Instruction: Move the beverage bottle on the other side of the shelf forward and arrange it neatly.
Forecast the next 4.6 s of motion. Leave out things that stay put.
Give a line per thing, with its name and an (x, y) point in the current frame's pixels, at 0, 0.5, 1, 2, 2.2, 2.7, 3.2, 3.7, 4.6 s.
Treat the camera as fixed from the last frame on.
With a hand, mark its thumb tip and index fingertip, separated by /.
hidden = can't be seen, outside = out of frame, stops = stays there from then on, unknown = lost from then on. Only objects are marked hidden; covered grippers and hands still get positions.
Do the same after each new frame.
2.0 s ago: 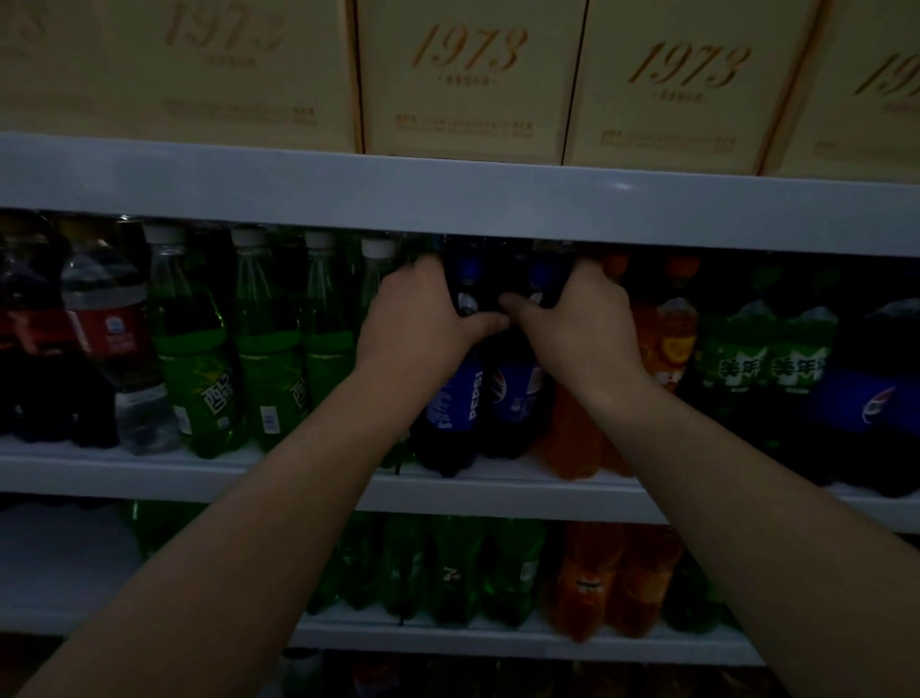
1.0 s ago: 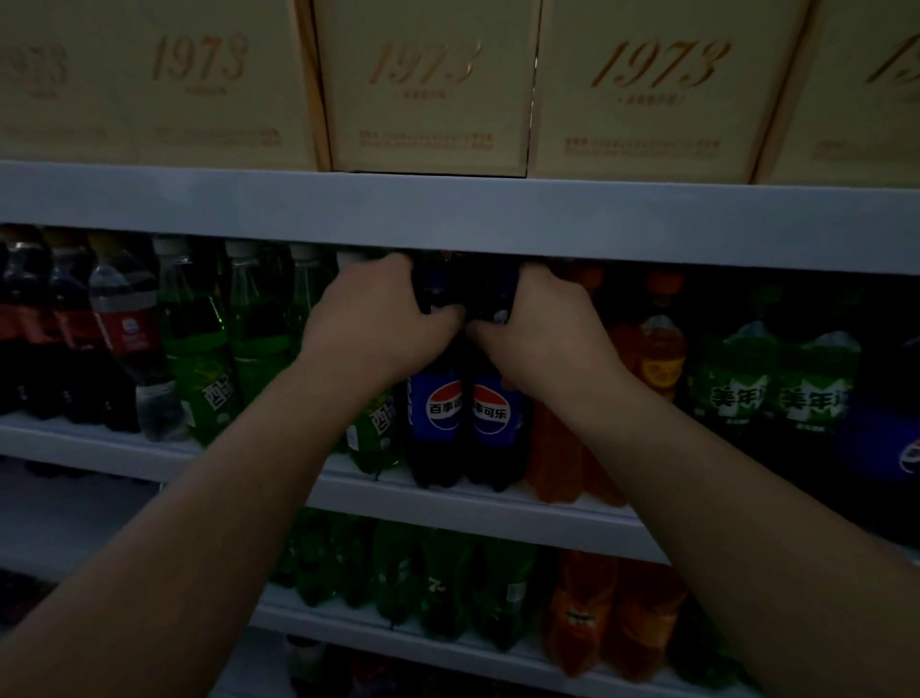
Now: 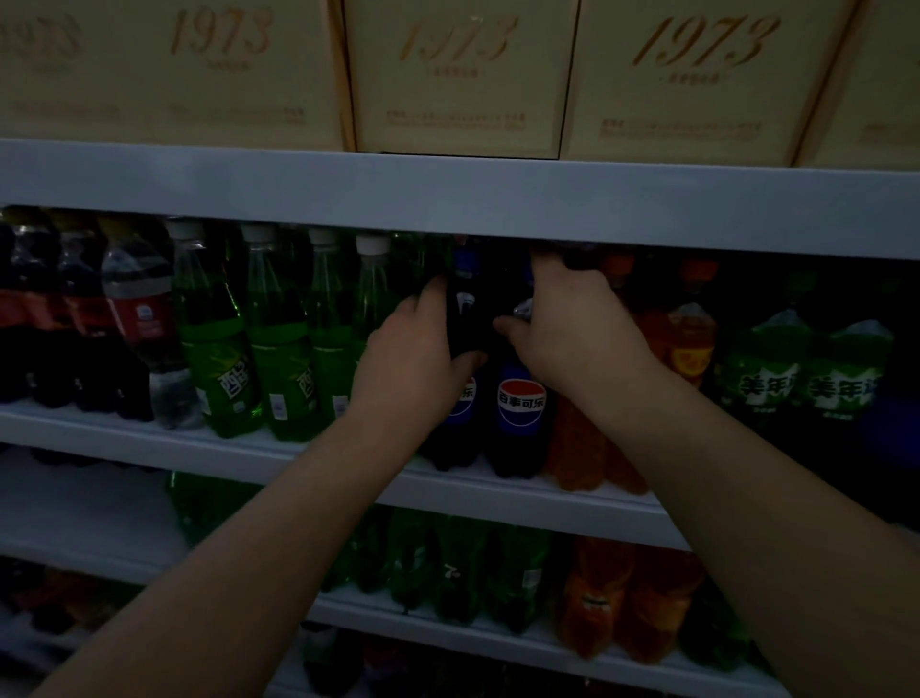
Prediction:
green white-capped soda bottle: (371, 309) (371, 309) (340, 339) (380, 347) stops
green white-capped soda bottle: (333, 345) (333, 345) (333, 345) (314, 339) (299, 342) (316, 349) (314, 347) (314, 304) (314, 304)
left hand: (485, 347)/(451, 270) (380, 413)/(348, 395) (398, 426)/(368, 401) (296, 361)/(240, 307) (289, 370)/(257, 308) (292, 383)/(273, 333) (305, 430)/(255, 382) (300, 416)/(247, 364) (276, 430)/(248, 385)
right hand: (494, 311)/(518, 258) (403, 304)/(405, 270) (351, 270)/(372, 296) (313, 266)/(315, 280) (287, 257)/(299, 284) (298, 259)/(326, 281) (288, 264)/(322, 286) (233, 275)/(246, 258) (225, 263)/(266, 282)

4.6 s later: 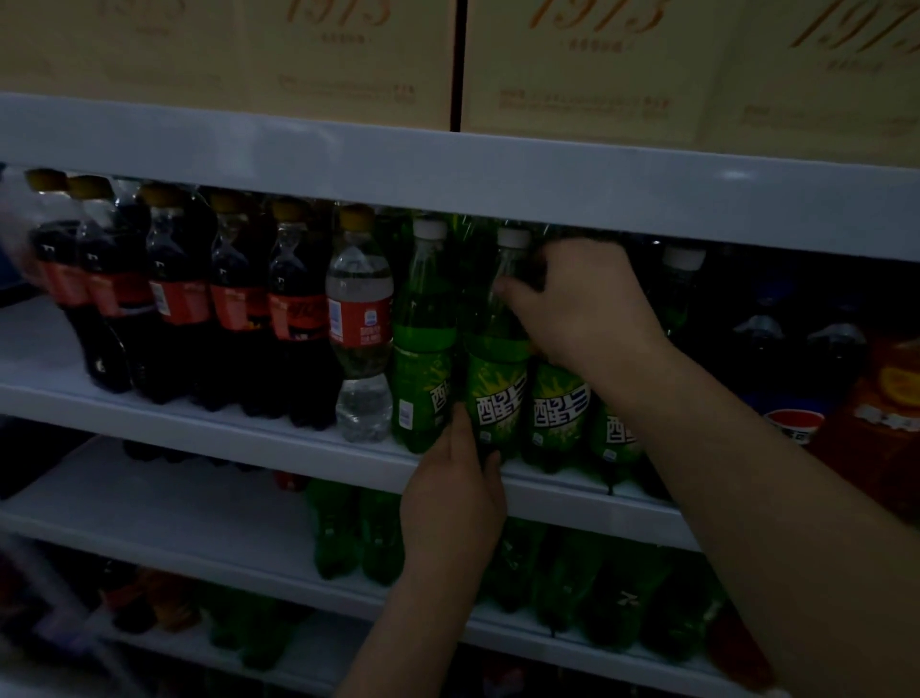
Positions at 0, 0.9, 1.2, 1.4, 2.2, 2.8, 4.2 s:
green white-capped soda bottle: (499, 360) (490, 393) stops
green white-capped soda bottle: (424, 343) (428, 348) (430, 350) (430, 347) (380, 361) stops
clear red-label Fanta bottle: (359, 325) (359, 325) (359, 325) (359, 325) (346, 318) (334, 317) (237, 294)
yellow-capped Coca-Cola bottle: (299, 317) (299, 317) (299, 317) (299, 317) (299, 317) (299, 317) (267, 312)
left hand: (495, 450)/(457, 398) (442, 444)/(404, 401) (446, 453)/(400, 404) (438, 456)/(401, 405) (366, 413)/(343, 382) (373, 438)/(346, 390) (317, 413)/(289, 377)
right hand: (498, 271)/(530, 293) (399, 251)/(427, 276) (402, 249)/(432, 277) (400, 254)/(434, 274) (312, 256)/(344, 257) (300, 240)/(335, 252) (270, 233)/(302, 259)

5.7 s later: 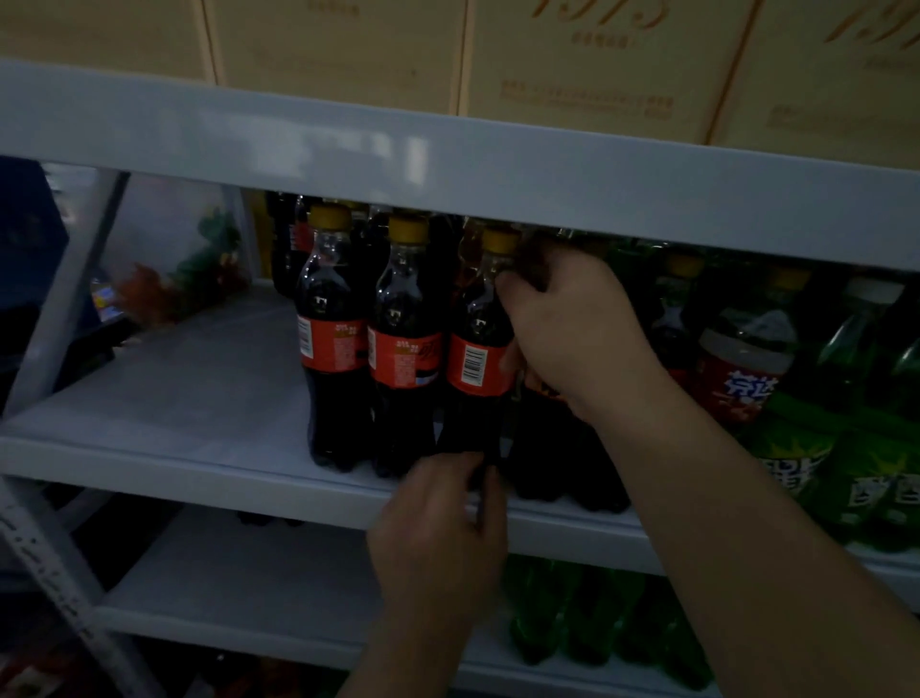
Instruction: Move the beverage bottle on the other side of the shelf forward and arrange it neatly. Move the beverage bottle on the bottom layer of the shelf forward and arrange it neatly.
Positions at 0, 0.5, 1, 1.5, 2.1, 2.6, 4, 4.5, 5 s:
yellow-capped Coca-Cola bottle: (404, 357) (404, 357) (404, 357) (404, 357) (409, 357) (410, 356) (371, 330) stops
green Sprite bottle: (538, 610) (538, 610) (538, 610) (538, 610) (538, 610) (538, 610) (550, 597) (554, 601) (559, 604)
green Sprite bottle: (598, 616) (598, 616) (598, 616) (598, 616) (598, 616) (598, 616) (578, 600) (585, 608) (581, 610)
left hand: (490, 468)/(480, 455) (350, 425)/(322, 371) (340, 432)/(330, 371) (364, 428)/(310, 342) (429, 437)/(377, 394) (417, 448)/(375, 407) (555, 584)/(536, 537) (567, 575)/(541, 527) (569, 575)/(542, 524)
right hand: (497, 265)/(492, 261) (477, 257)/(495, 269) (470, 274)/(491, 284) (480, 259)/(504, 280) (385, 252)/(411, 248) (386, 257)/(422, 257) (612, 565)/(629, 563) (607, 564)/(629, 541) (599, 568)/(617, 532)

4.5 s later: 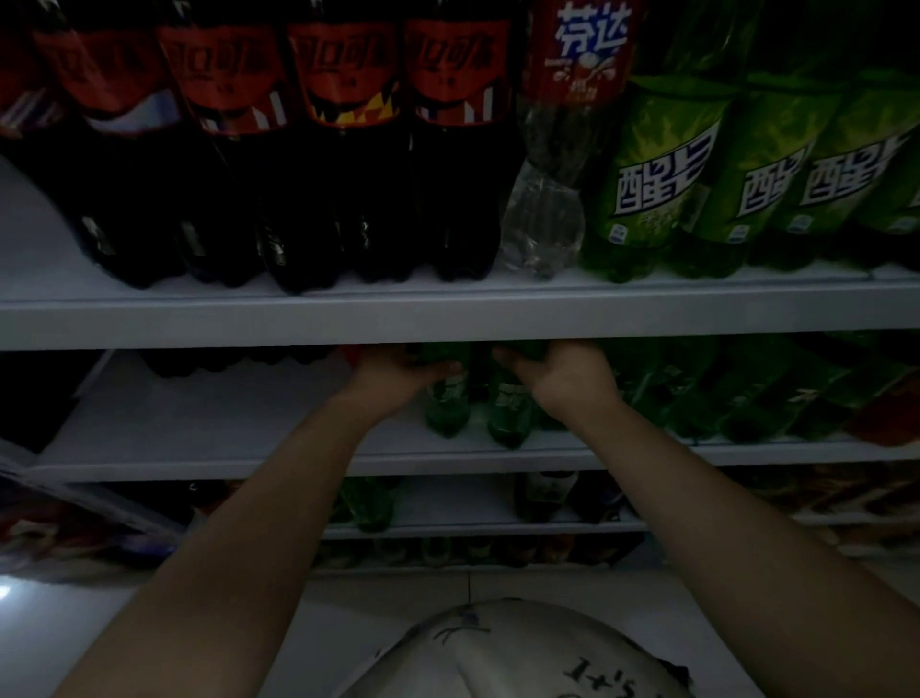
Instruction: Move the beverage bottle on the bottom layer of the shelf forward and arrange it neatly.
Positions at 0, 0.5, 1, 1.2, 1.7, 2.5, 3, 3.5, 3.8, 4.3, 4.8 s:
left hand: (461, 363)/(438, 324) (461, 362)/(441, 322) (471, 366)/(447, 325) (468, 364)/(450, 329) (458, 395)/(435, 384) (517, 415)/(425, 358) (487, 426)/(459, 411) (589, 468)/(560, 404) (587, 479)/(541, 419) (585, 465)/(531, 414) (591, 459)/(535, 416)
right hand: (496, 344)/(528, 321) (487, 350)/(516, 315) (510, 349)/(510, 322) (494, 352)/(514, 327) (625, 350)/(621, 353) (565, 339)/(568, 345) (576, 340)/(574, 316) (568, 336)/(571, 311) (558, 343)/(581, 311) (559, 349)/(582, 318) (666, 346)/(658, 345)

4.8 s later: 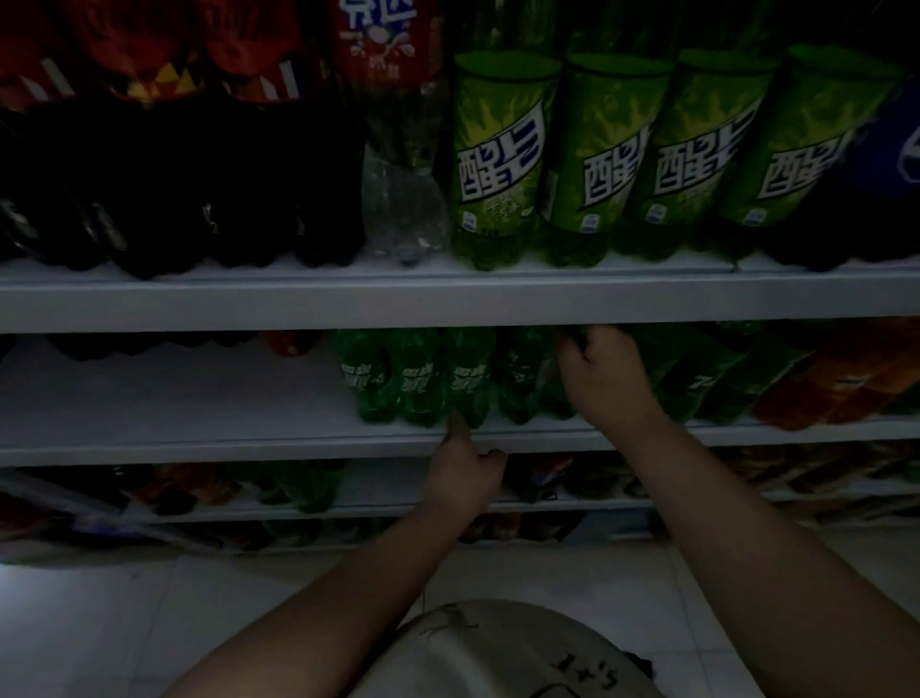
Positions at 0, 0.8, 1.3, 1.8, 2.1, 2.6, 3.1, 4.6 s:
green Sprite bottle: hidden (573, 389) (573, 389) (573, 389) (573, 389) (573, 389) (573, 389) (600, 372)
left hand: (495, 444)/(447, 401) (531, 455)/(483, 417) (553, 444)/(507, 405) (575, 445)/(519, 392) (579, 445)/(506, 395) (575, 448)/(500, 398) (568, 457)/(540, 432) (631, 465)/(588, 428)
right hand: (557, 334)/(552, 332) (521, 329)/(545, 304) (529, 326)/(546, 303) (524, 321)/(536, 308) (535, 320)/(542, 311) (630, 356)/(625, 344) (602, 325)/(602, 312) (729, 365)/(717, 332)

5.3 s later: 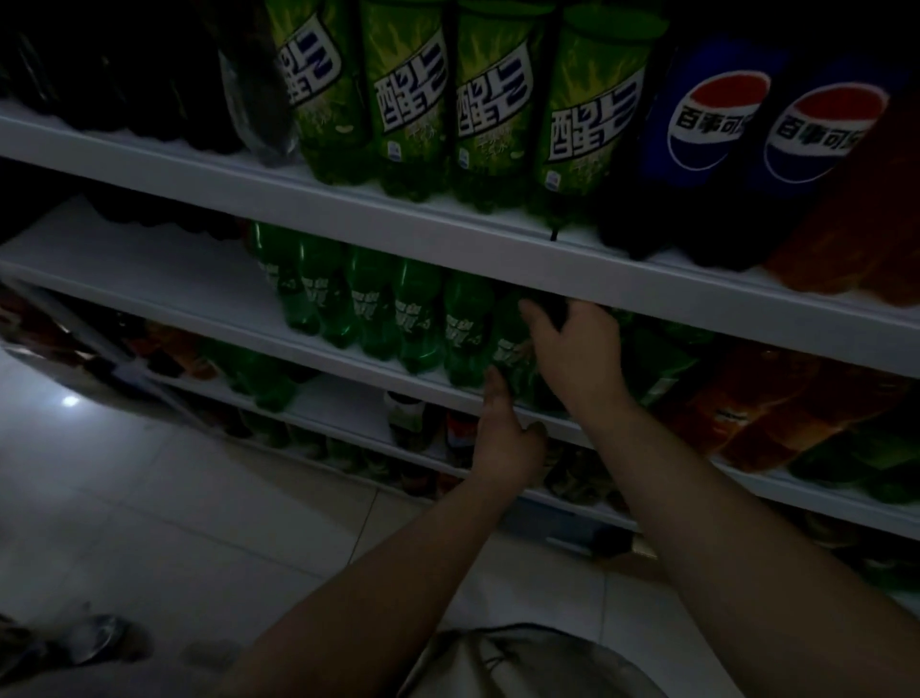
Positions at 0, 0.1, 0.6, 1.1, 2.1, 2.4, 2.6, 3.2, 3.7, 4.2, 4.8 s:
green 7up bottle: (543, 381) (543, 381) (570, 362) (577, 363) (564, 353) (558, 352) (559, 356) (606, 369) (591, 361) (584, 362) (582, 362)
left hand: (537, 415)/(490, 362) (537, 414)/(492, 361) (526, 406)/(500, 375) (589, 427)/(546, 369) (576, 393)/(535, 377) (586, 401)/(528, 370) (581, 395)/(535, 375) (648, 327)/(587, 323) (598, 326)/(585, 346) (622, 331)/(598, 303) (618, 333)/(594, 312)
right hand: (525, 299)/(537, 292) (581, 321)/(575, 303) (578, 324)/(614, 319) (618, 326)/(627, 315) (626, 403)/(681, 378) (620, 398)/(671, 383) (630, 411)/(677, 383) (628, 391)/(677, 371) (608, 395)/(667, 381) (600, 396)/(669, 386) (606, 388)/(667, 389)

